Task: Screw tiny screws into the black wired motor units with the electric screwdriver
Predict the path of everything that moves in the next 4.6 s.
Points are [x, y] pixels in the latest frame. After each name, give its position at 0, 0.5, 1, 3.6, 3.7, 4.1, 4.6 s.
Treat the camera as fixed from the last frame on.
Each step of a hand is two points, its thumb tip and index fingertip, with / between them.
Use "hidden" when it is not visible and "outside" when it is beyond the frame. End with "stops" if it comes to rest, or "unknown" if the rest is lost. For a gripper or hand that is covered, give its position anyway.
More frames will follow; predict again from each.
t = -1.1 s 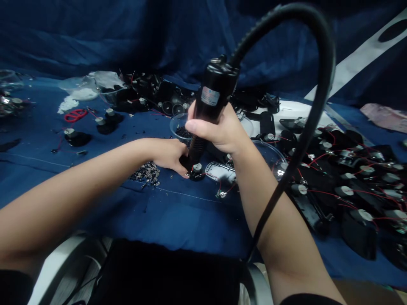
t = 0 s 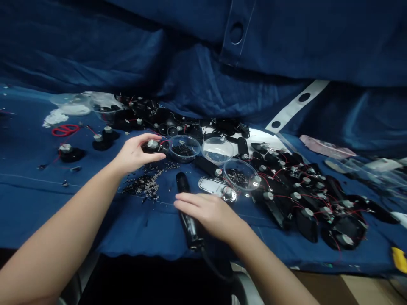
black electric screwdriver: [188, 212] [187, 203] stops
oblong black motor unit: [153, 147] [172, 166] [180, 170] hidden hidden [90, 164] [90, 164]
oblong shiny motor unit: [218, 189] [218, 189] [217, 189] hidden hidden [401, 230] [401, 230]
left hand: [167, 157]/[163, 142] [184, 167]/[183, 146] [184, 166]/[181, 150] [186, 168]/[182, 168] [187, 170]/[184, 170] [190, 178]/[191, 178] [187, 179]/[191, 180]
right hand: [190, 209]/[172, 207] [204, 204]/[200, 195] [228, 192]/[237, 192] unknown

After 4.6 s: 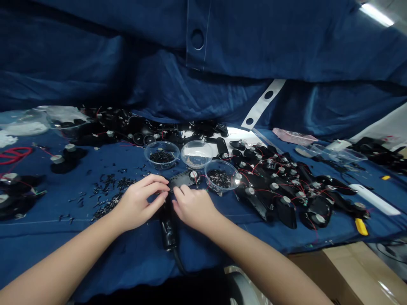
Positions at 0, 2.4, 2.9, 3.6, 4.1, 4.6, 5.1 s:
black electric screwdriver: [167, 225] [167, 225] [166, 217] [197, 171] [203, 167] [213, 170] [205, 172]
round black motor unit with red wires: hidden hidden [3, 208] [9, 165] [171, 195] stops
left hand: [164, 192]/[169, 192] [87, 209]/[91, 201] [6, 207]/outside [28, 167]/[13, 149] [170, 198]/[174, 191] [130, 203]/[135, 202] [131, 218]/[135, 221]
right hand: [177, 198]/[175, 191] [236, 212]/[224, 206] [168, 211]/[156, 214] [180, 173]/[188, 163] [190, 166]/[197, 163] [210, 168]/[203, 163] [201, 171]/[197, 164]

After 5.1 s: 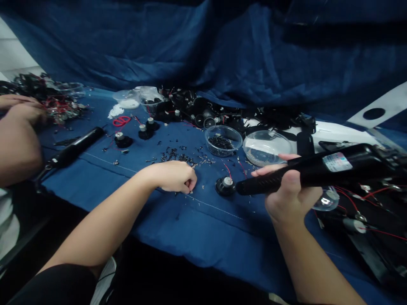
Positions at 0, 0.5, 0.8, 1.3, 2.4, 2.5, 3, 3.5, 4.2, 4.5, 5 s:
black electric screwdriver: [308, 171] [329, 173] [320, 172] [322, 172] [338, 180] [338, 180] [333, 179] [327, 180] [344, 184] [349, 183] [368, 190]
tiny screw: hidden hidden hidden hidden [227, 191] [227, 191] [225, 194] [228, 198] [226, 201] [228, 200] [230, 197]
left hand: [184, 190]/[188, 194] [192, 182]/[196, 184] [191, 181]/[198, 182] [189, 183]/[191, 185] [225, 192]/[226, 188] [225, 192]/[227, 188] [224, 197]/[225, 191] [227, 204]/[226, 197] [225, 205]/[229, 191] [228, 204]/[229, 191] [229, 198]/[229, 187]
right hand: [292, 169]/[278, 157] [328, 166]/[294, 157] [315, 169]/[286, 157] [314, 169]/[287, 157] [361, 172]/[309, 158] [360, 173]/[309, 159] [352, 173]/[302, 160] [343, 175]/[293, 160] [362, 181]/[303, 161] [380, 181]/[310, 160] outside/[332, 162]

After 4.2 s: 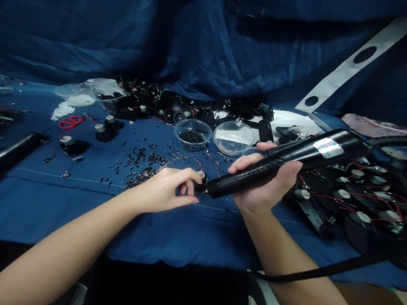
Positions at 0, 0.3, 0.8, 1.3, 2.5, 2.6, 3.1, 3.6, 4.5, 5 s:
black electric screwdriver: [286, 164] [289, 163] [303, 166] [307, 167] [314, 170] [314, 171] [313, 166] [298, 160] [294, 161] [293, 160]
round black motor unit with red wires: [200, 179] [200, 179] [200, 179] [200, 179] [200, 179] [200, 179] [200, 179] [201, 186] stops
tiny screw: [198, 197] [199, 195] [200, 192] [201, 191] [202, 190] [201, 191] [203, 186] [210, 179] stops
left hand: [197, 201]/[200, 186] [199, 199]/[198, 186] [199, 193]/[197, 182] [200, 194]/[202, 183] [201, 191]/[202, 184] [200, 190]/[201, 185] [188, 172]/[194, 169] [208, 193]/[197, 183] [175, 153]/[173, 154] [192, 190]/[194, 194]
right hand: [299, 159]/[258, 147] [311, 157]/[263, 146] [337, 158]/[279, 145] [340, 161]/[280, 145] [351, 168]/[285, 147] [345, 171]/[285, 147] [339, 157]/[283, 145] [341, 149]/[285, 144] [329, 144]/[284, 143] [336, 146]/[283, 143]

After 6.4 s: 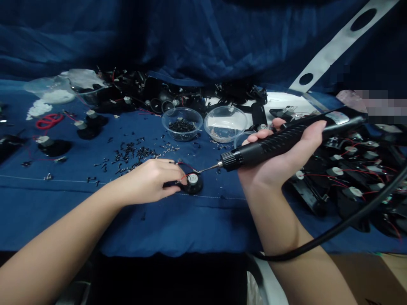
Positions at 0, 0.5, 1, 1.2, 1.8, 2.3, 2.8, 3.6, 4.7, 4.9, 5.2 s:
black electric screwdriver: [289, 141] [290, 140] [299, 134] [299, 134] [306, 132] [312, 132] stops
round black motor unit with red wires: [193, 183] [189, 173] stops
left hand: [182, 186]/[185, 187] [180, 178]/[182, 178] [167, 163]/[169, 169] [170, 152]/[177, 149] [172, 175]/[185, 163] [177, 157]/[177, 158] [181, 179]/[184, 163] [179, 173]/[183, 171] [182, 182]/[185, 163] [178, 190]/[191, 164] [179, 178]/[189, 167]
right hand: [330, 120]/[276, 122] [322, 118]/[270, 121] [302, 123]/[262, 122] [300, 123]/[261, 122] [311, 124]/[266, 122] [316, 121]/[271, 120] [318, 122]/[271, 120] [317, 124]/[270, 121] [316, 123]/[270, 120] stops

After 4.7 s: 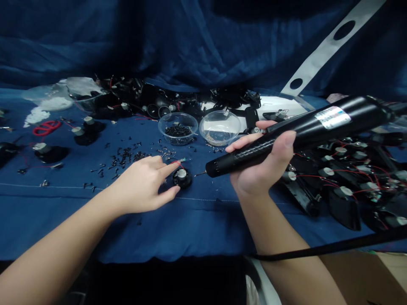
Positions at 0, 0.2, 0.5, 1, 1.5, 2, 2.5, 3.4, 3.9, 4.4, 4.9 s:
black electric screwdriver: [294, 136] [295, 136] [294, 136] [296, 135] [297, 134] [300, 134] [302, 137] [305, 137] [305, 137] [302, 137] [302, 138]
round black motor unit with red wires: [182, 178] [183, 179] [185, 178] [184, 178] [183, 179] [183, 179] [180, 182] [193, 175] [191, 176] [187, 173] [188, 174]
left hand: [178, 186]/[181, 167] [174, 193]/[187, 168] [174, 182]/[184, 171] [167, 177]/[172, 173] [176, 183]/[178, 170] [179, 160]/[172, 164] [156, 189]/[165, 171] [188, 185]/[194, 184] [193, 183]/[194, 184] [186, 185]/[189, 186] [187, 182]/[190, 182]
right hand: [296, 128]/[257, 125] [295, 127]/[257, 125] [294, 127]/[257, 125] [295, 127]/[257, 124] [305, 125]/[264, 123] [308, 125]/[264, 122] [325, 122]/[281, 119] [318, 121]/[272, 122] [322, 118]/[276, 121] [315, 122]/[271, 123] [316, 122]/[271, 122]

